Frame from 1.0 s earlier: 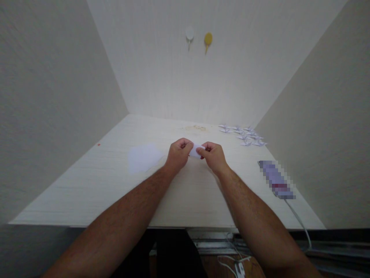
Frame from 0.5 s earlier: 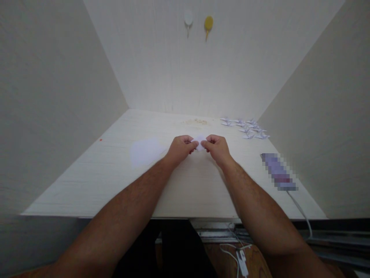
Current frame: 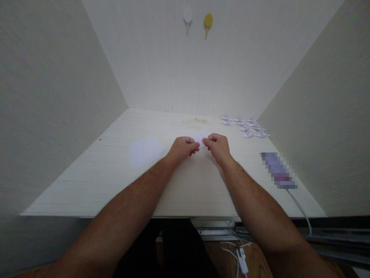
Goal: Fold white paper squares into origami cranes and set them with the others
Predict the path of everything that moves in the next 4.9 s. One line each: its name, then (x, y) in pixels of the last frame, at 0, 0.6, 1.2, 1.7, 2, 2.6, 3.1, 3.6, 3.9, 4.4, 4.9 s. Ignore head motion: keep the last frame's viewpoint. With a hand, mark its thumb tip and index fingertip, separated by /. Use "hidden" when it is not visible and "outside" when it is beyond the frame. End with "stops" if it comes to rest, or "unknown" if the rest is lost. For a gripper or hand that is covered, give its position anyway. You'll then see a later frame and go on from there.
folded white paper: (201, 139) (200, 141) (198, 140) (197, 145) (201, 143) (195, 143) (194, 138) (195, 145) (193, 148) (193, 143) (197, 144)
left hand: (200, 145)/(197, 149) (201, 149)/(198, 155) (195, 136)/(193, 139) (195, 139)/(194, 142) (197, 142)/(196, 145) (194, 139)/(192, 138) (191, 137)/(188, 135) (194, 140)/(192, 136) (195, 142)/(193, 138) (197, 148)/(193, 147) (199, 152)/(199, 148)
right hand: (203, 139)/(207, 143) (203, 140)/(206, 144) (200, 142)/(204, 146) (200, 141)/(201, 144) (203, 139)/(204, 141) (200, 142)/(199, 139) (201, 140)/(202, 138) (202, 142)/(199, 141) (199, 149)/(195, 143) (201, 147)/(198, 146) (202, 148)/(204, 147)

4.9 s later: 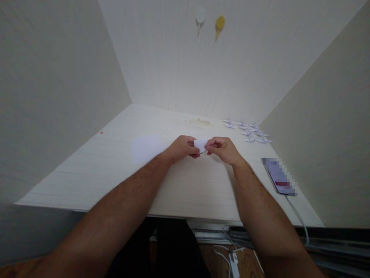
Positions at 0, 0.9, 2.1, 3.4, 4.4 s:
right hand: (205, 149)/(206, 148) (206, 145)/(208, 145) (206, 144)/(209, 146) (206, 144)/(211, 143) (208, 141)/(209, 137)

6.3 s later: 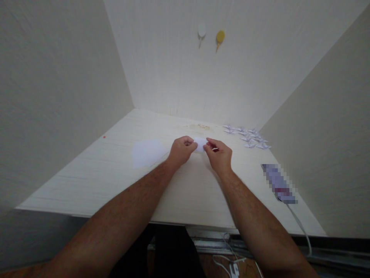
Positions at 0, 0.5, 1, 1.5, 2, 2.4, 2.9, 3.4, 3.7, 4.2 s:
right hand: (206, 145)/(207, 139) (205, 147)/(205, 146) (207, 145)/(209, 140) (203, 148)/(202, 146) (204, 149)/(199, 149) (201, 151)/(197, 152) (201, 152)/(196, 150) (201, 148)/(203, 150) stops

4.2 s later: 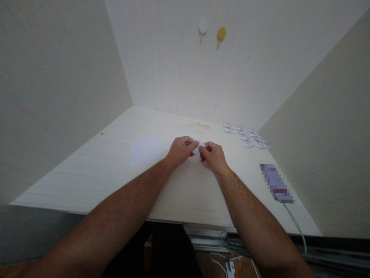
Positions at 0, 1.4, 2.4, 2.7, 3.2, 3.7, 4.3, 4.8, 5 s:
left hand: (199, 143)/(196, 147) (196, 143)/(195, 147) (197, 152)/(197, 149) (199, 149)/(196, 150) (197, 148)/(193, 150) (197, 155)/(197, 154) (201, 154)/(197, 152) (202, 155)/(199, 152) (203, 155)/(202, 154)
right hand: (199, 146)/(200, 151) (199, 151)/(200, 153) (201, 147)/(202, 152) (199, 147)/(202, 152) (200, 151)/(197, 151) (202, 150)/(203, 149) (205, 147)/(207, 147) stops

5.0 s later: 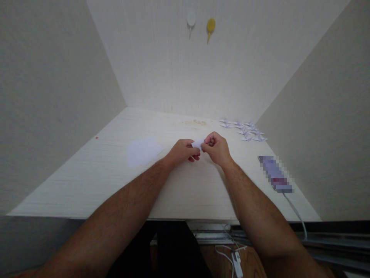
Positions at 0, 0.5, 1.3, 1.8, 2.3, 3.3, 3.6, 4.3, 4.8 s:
folded white paper: (198, 144) (198, 144) (199, 144) (194, 152) (196, 146) stops
left hand: (201, 152)/(200, 151) (200, 152)/(198, 153) (202, 153)/(199, 154) (199, 145)/(197, 143) (195, 144)/(193, 138) (198, 142)/(196, 147) (194, 141)/(195, 146) (194, 142)/(191, 146) (196, 140)/(191, 146)
right hand: (202, 145)/(206, 143) (202, 144)/(206, 139) (202, 141)/(206, 137) (196, 147)/(200, 142) (201, 143)/(203, 146) (202, 143)/(198, 145) (200, 145)/(195, 146) (196, 148)/(192, 147) (197, 145)/(198, 148)

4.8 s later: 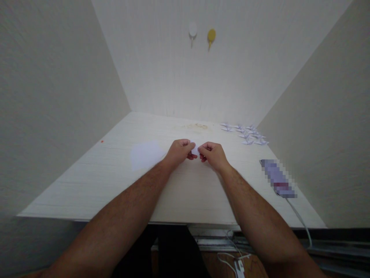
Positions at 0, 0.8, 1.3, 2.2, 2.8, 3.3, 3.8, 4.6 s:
right hand: (198, 148)/(200, 152) (198, 150)/(199, 154) (197, 149)/(199, 154) (198, 152)/(199, 156) (197, 148)/(201, 154) (203, 144)/(203, 144) (201, 147)/(201, 142) (201, 148)/(201, 147)

